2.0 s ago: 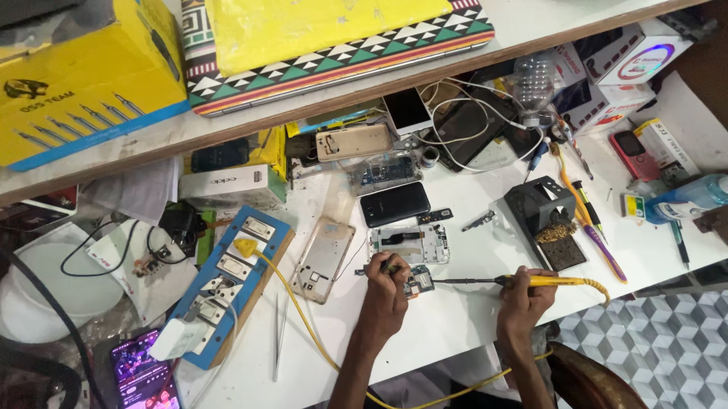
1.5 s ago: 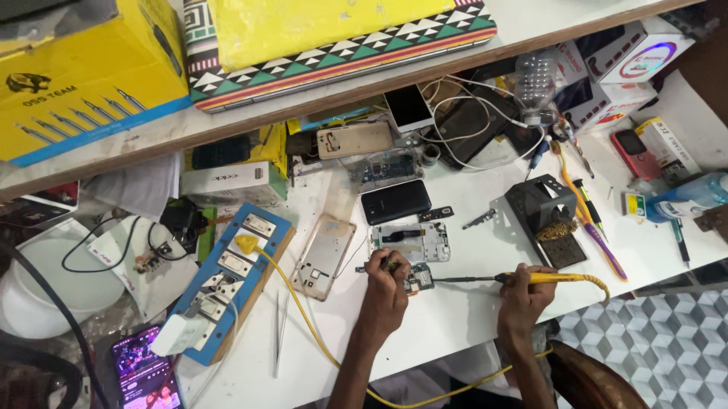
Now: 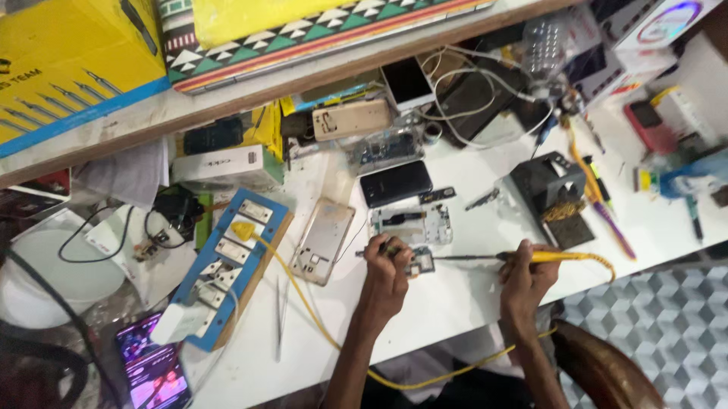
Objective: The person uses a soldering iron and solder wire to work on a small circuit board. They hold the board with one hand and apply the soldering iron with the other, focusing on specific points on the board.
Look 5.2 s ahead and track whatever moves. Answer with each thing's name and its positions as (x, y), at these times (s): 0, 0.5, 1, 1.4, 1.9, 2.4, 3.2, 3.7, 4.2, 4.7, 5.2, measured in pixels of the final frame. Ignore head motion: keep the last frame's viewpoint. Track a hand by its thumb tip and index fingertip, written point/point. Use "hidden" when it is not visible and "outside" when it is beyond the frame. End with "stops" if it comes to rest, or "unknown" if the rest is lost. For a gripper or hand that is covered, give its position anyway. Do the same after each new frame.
left hand: (405, 254)/(406, 255) (402, 254)/(386, 239) (401, 248)/(387, 233) (405, 246)/(390, 229) (407, 253)/(389, 234) (403, 250)/(390, 235) (402, 244)/(388, 231) (411, 231)/(383, 210) (406, 222)/(380, 201) (406, 233)/(384, 214) (404, 243)/(391, 224)
right hand: (526, 243)/(528, 248) (527, 241)/(528, 249) (528, 238)/(529, 245) (531, 238)/(532, 245) (532, 239)/(530, 246) (525, 242)/(526, 248) (521, 237)/(520, 242) (527, 216)/(528, 225) (525, 214)/(530, 223) (523, 222)/(523, 229) (525, 229)/(523, 236)

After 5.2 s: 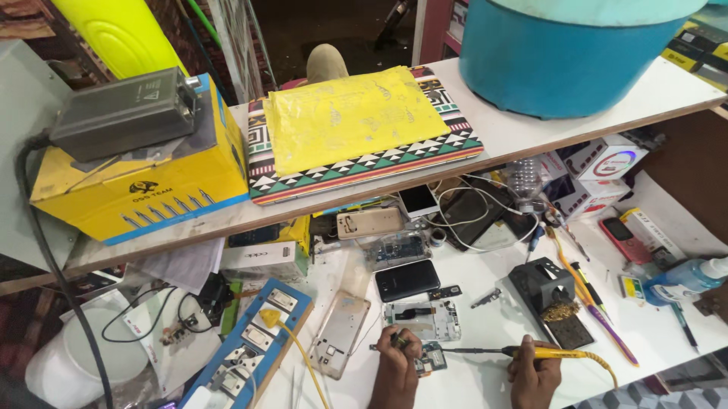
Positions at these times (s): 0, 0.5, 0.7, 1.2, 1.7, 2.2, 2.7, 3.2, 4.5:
yellow soldering iron: (524, 351) (527, 353) (533, 360) (529, 361) (529, 364) (530, 359) (529, 360) (530, 362) (532, 372)
left hand: (414, 340)/(401, 320) (415, 345)/(405, 330) (412, 348)/(399, 329) (411, 350)/(393, 332) (410, 353)/(394, 333) (413, 351)/(393, 330) (411, 355)/(396, 335) (409, 354)/(399, 341) (415, 351)/(394, 329)
right hand: (530, 331)/(529, 338) (529, 337)/(529, 345) (539, 346)/(539, 351) (535, 350)/(536, 354) (533, 349)/(535, 358) (532, 346)/(536, 353) (532, 347)/(535, 353) (534, 347)/(537, 354) (536, 357)/(541, 362)

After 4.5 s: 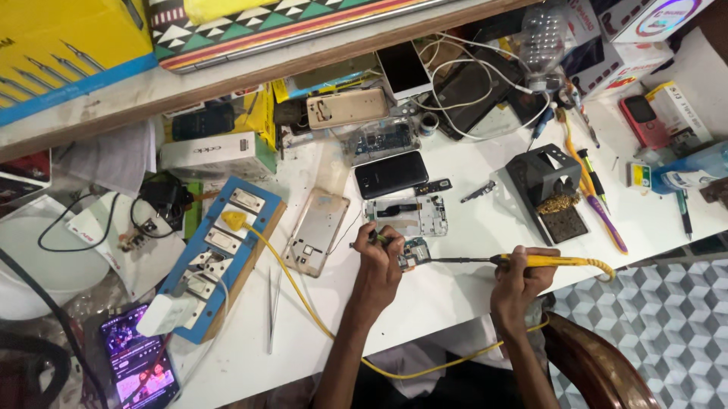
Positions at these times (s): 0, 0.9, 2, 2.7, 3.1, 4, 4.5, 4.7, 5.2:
yellow soldering iron: (514, 260) (523, 268) (503, 282) (513, 279) (526, 264) (517, 253) stops
left hand: (398, 246)/(377, 226) (396, 243)/(375, 223) (397, 243)/(377, 223) (396, 242)/(375, 222) (397, 243)/(376, 223) (397, 246)/(380, 227) (399, 246)/(395, 244) (397, 245)/(396, 244) (397, 247)/(383, 230)
right hand: (520, 247)/(524, 251) (528, 255)/(530, 260) (497, 273)/(510, 273) (515, 266)/(522, 270) (531, 252)/(533, 259) (521, 240)/(525, 247) (521, 241)/(522, 248) stops

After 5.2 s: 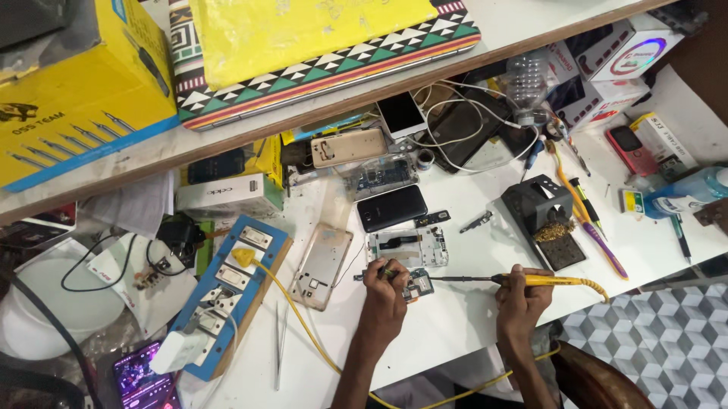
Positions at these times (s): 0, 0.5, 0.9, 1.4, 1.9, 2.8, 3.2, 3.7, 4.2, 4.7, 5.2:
yellow soldering iron: (516, 279) (515, 280) (517, 283) (517, 279) (516, 278) (527, 286) (531, 287) (535, 289) (527, 288) (523, 284) (519, 283)
small green and black hand tool: (387, 274) (386, 274) (386, 275) (385, 272) (386, 271) (366, 267) (356, 256) (370, 288) (384, 265) (371, 273) (387, 270)
left hand: (401, 278)/(387, 262) (401, 278)/(387, 263) (403, 276)/(403, 277) (402, 276)/(384, 258) (402, 274)/(400, 278) (388, 267)/(367, 250) (375, 261)/(356, 242) (392, 290)/(372, 273) (397, 270)/(385, 253) (390, 272)/(373, 256) (403, 273)/(386, 259)
right hand: (519, 267)/(522, 274) (517, 268)/(521, 275) (520, 269)/(523, 275) (519, 266)/(522, 272) (518, 266)/(521, 273) (530, 275)/(535, 280) (539, 276)/(543, 283) (546, 278)/(549, 285) (535, 278)/(539, 280) (527, 270)/(534, 276) (522, 267)/(527, 274)

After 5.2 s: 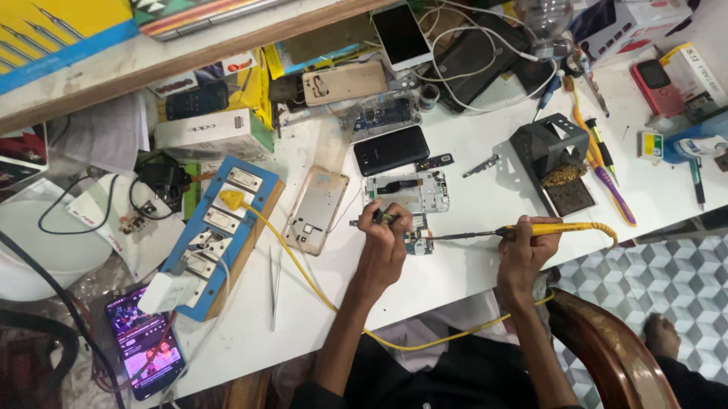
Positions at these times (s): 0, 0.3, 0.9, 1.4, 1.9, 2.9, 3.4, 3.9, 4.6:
yellow soldering iron: (520, 231) (521, 231) (518, 230) (518, 234) (523, 245) (516, 256) stops
small green and black hand tool: (384, 217) (368, 217) (376, 216) (375, 211) (378, 221) (361, 213) (364, 211) (367, 215) (388, 218)
left hand: (402, 220)/(384, 205) (387, 216)/(369, 201) (393, 217)/(377, 202) (394, 212)/(376, 197) (396, 221)/(380, 213) (382, 212)/(362, 196) (384, 211)/(365, 196) (386, 214)/(370, 198) (401, 223)/(387, 205)
right hand: (524, 215)/(529, 222) (526, 217)/(529, 222) (523, 215)/(527, 222) (523, 219)/(529, 225) (527, 232)/(532, 239) (519, 243)/(521, 251) (523, 242)/(524, 245) stops

